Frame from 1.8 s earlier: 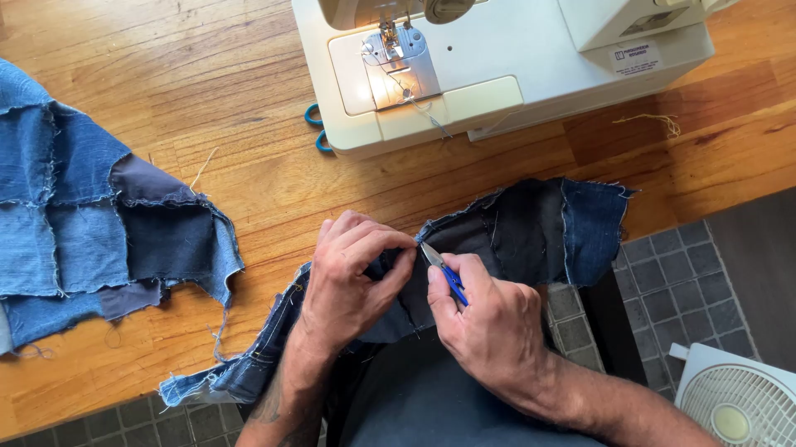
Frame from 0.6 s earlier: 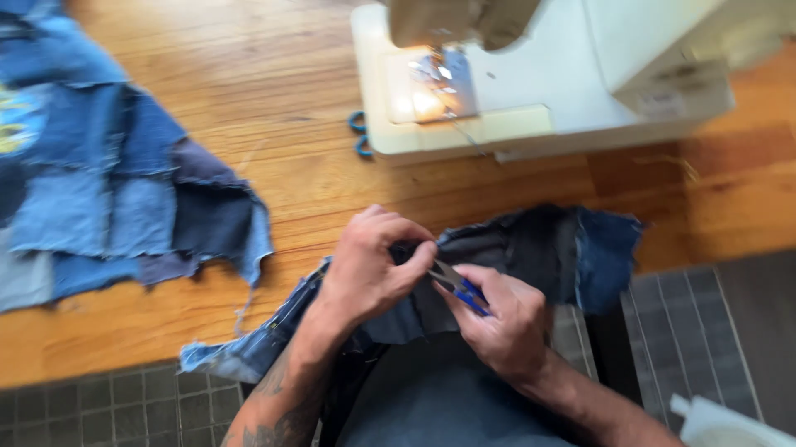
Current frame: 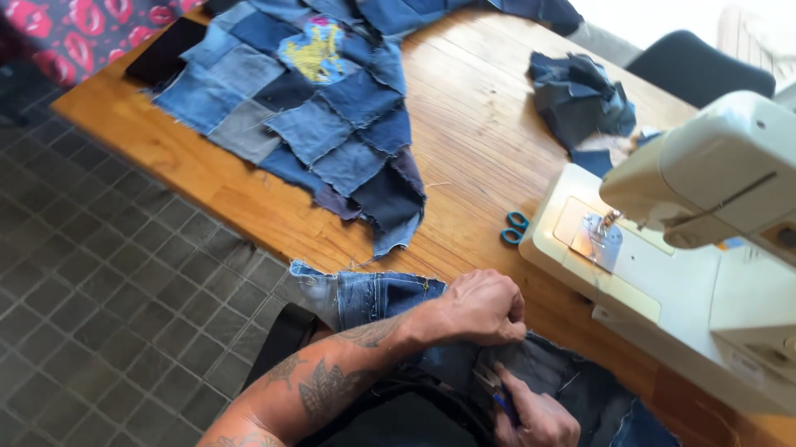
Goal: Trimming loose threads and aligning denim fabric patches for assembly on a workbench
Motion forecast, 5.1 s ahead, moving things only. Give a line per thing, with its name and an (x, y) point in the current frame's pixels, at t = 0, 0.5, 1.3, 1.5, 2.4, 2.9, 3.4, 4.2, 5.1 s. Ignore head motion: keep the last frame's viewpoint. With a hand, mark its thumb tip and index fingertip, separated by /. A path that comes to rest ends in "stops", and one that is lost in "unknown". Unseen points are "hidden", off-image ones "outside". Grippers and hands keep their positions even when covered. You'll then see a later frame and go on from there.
blue-handled thread snips: (498, 392) (511, 393) (547, 392) (545, 390) (537, 374) (536, 382) (534, 387) (548, 358) (548, 358)
narrow denim patchwork strip: (463, 358) (466, 371) (500, 368) (504, 372) (497, 374) (495, 375) (522, 349) (509, 354) (509, 358)
left hand: (515, 329)/(518, 328) (524, 322)/(515, 317) (515, 329)/(512, 320) (513, 333)/(506, 317) (514, 335)/(508, 319) (524, 334)/(525, 332) (523, 319)/(519, 332) (514, 323)/(509, 340) (515, 328)/(508, 342)
right hand: (502, 386)/(498, 362) (497, 389)/(509, 368) (534, 388)/(547, 371) (534, 384)/(543, 374) (526, 366)/(534, 360) (519, 380)/(537, 365) (523, 388)/(536, 369) (540, 357)/(540, 347) (538, 353)/(539, 341)

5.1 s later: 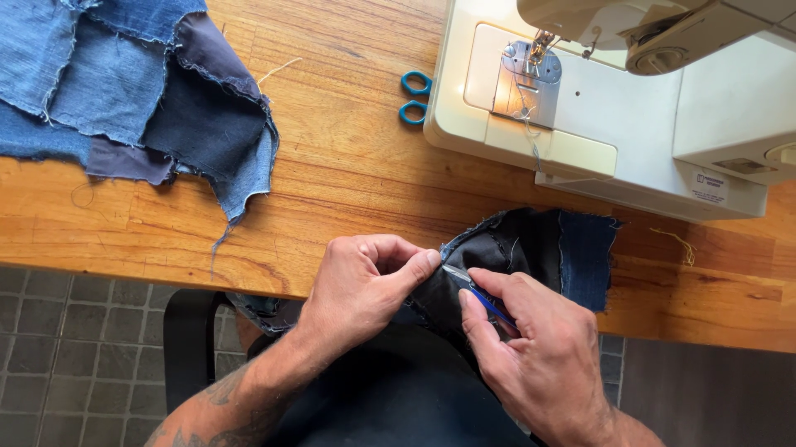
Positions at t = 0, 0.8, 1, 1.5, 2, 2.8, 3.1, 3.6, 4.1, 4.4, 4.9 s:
blue-handled thread snips: (480, 296) (474, 300) (468, 295) (457, 324) (475, 325) (505, 318) (515, 307) (473, 346) (472, 339) (470, 337) (477, 340)
narrow denim patchwork strip: (438, 294) (437, 298) (436, 299) (434, 285) (441, 287) (466, 281) (469, 299) (477, 297) stops
left hand: (436, 256)/(434, 272) (436, 255)/(432, 273) (435, 255)/(432, 273) (429, 249)/(430, 261) (422, 259)/(419, 266) (438, 301)/(448, 288) (439, 315)/(437, 304) (440, 322)/(437, 309) (442, 327)/(439, 315) stops
right hand: (466, 294)/(465, 276) (463, 299)/(463, 280) (460, 296)/(461, 278) (445, 329)/(459, 302) (459, 329)/(474, 310) (494, 332)/(495, 295) (510, 320)/(507, 282) (487, 356)/(464, 383) (484, 350)/(471, 386) (480, 349)/(474, 385) (484, 354)/(481, 388)

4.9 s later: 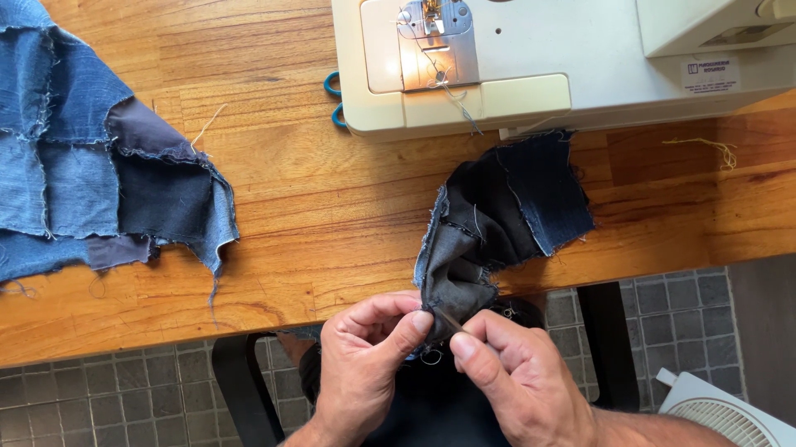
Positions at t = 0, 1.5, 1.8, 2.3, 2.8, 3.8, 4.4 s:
blue-handled thread snips: (455, 327) (454, 328) (453, 328) (454, 325) (494, 341) (498, 302) (502, 368)
left hand: (425, 320)/(421, 310) (431, 319)/(426, 306) (432, 318)/(429, 305) (435, 315)/(429, 307) (426, 314)/(421, 305) (433, 318)/(426, 331) (431, 315)/(437, 313)
right hand: (461, 341)/(471, 374) (459, 338)/(469, 378) (460, 336)/(465, 376) (462, 335)/(473, 378) (473, 347)/(476, 355) (455, 323)/(465, 331) (492, 389)/(483, 368)

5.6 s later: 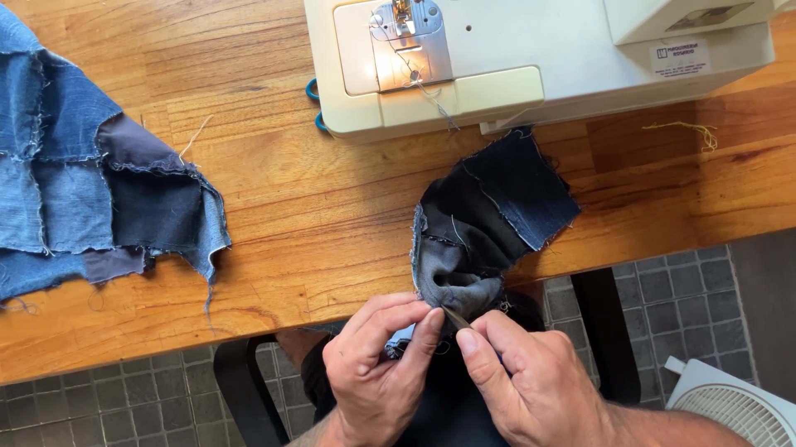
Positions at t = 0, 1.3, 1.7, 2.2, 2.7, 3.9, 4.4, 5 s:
blue-handled thread snips: (461, 324) (488, 290) (487, 279) (480, 294) (484, 283) (505, 330) (470, 351) (470, 341)
narrow denim patchwork strip: (454, 273) (444, 268) (443, 276) (436, 279) (441, 282) (436, 308) (435, 302) (437, 297)
left hand: (440, 316)/(431, 312) (430, 309)/(424, 317) (434, 305)/(428, 309) (422, 298)/(413, 316) (413, 293)/(412, 314) (413, 332)/(416, 334) (419, 341)/(422, 347) (419, 341)/(419, 346)
right hand: (470, 343)/(485, 368) (445, 308)/(452, 310) (451, 296)/(464, 311) (448, 309)/(457, 314) (452, 296)/(464, 311) (497, 354)/(486, 305) (467, 362)/(456, 333) (469, 358)/(456, 330)

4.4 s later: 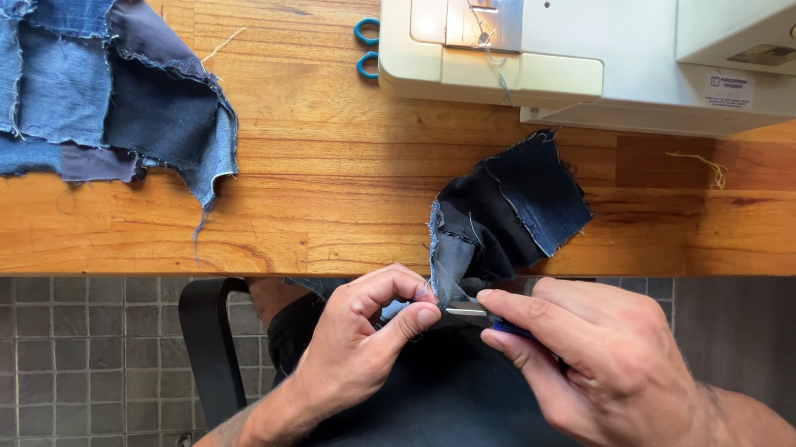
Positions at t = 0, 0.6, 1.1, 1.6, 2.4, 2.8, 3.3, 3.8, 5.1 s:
blue-handled thread snips: (495, 322) (499, 311) (468, 263) (506, 266) (507, 271) (483, 260) (482, 244) (439, 259) (437, 266)
narrow denim patchwork strip: (456, 271) (459, 266) (429, 307) (441, 304) (425, 303) (423, 297) (421, 285) (421, 296) (429, 299)
left hand: (435, 306)/(432, 314) (434, 306)/(429, 312) (404, 303)/(406, 288) (423, 312)/(413, 308) (387, 295)/(386, 288) (399, 303)/(402, 294) (392, 277)/(402, 279) (404, 280)/(420, 284) (409, 282)/(426, 288)
right hand: (488, 332)/(485, 300) (494, 327)/(487, 298) (444, 285)/(452, 280) (470, 273)/(482, 288) (467, 272)/(474, 285) (441, 263)/(452, 282) (487, 267)/(467, 225) (495, 252)/(452, 238) (482, 264)/(448, 245)

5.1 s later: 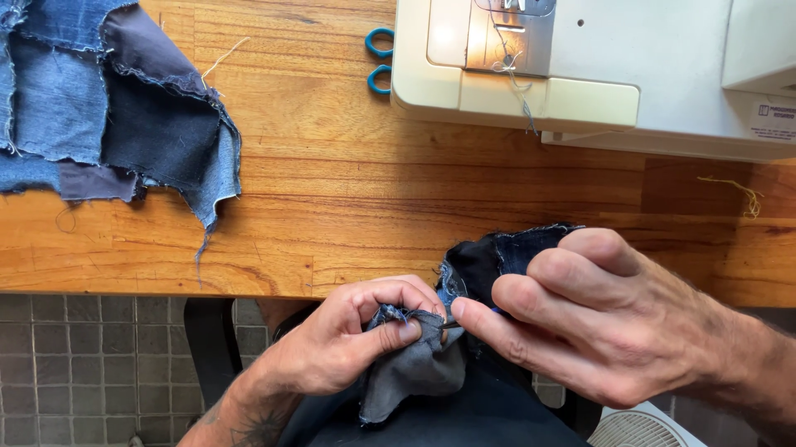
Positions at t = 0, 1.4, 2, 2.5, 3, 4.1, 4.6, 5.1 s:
blue-handled thread snips: (453, 324) (463, 304) (474, 297) (458, 319) (505, 286) (553, 394) (637, 359) hidden
narrow denim patchwork strip: (442, 344) (429, 330) (429, 341) (408, 329) (427, 331) (437, 317) (445, 368) (442, 341)
left hand: (421, 327)/(438, 328) (439, 347)/(429, 329) (444, 356)/(427, 341) (444, 346)/(434, 332) (367, 313)/(360, 304) (334, 350)/(316, 336) (308, 341)/(294, 345) (250, 380)/(258, 367)
right hand: (502, 325)/(466, 301) (434, 328)/(442, 328) (438, 320)/(459, 330) (435, 353)/(418, 309) (478, 293)/(486, 295) (527, 350)/(524, 290) (561, 379)/(578, 337) (624, 317)/(620, 315)

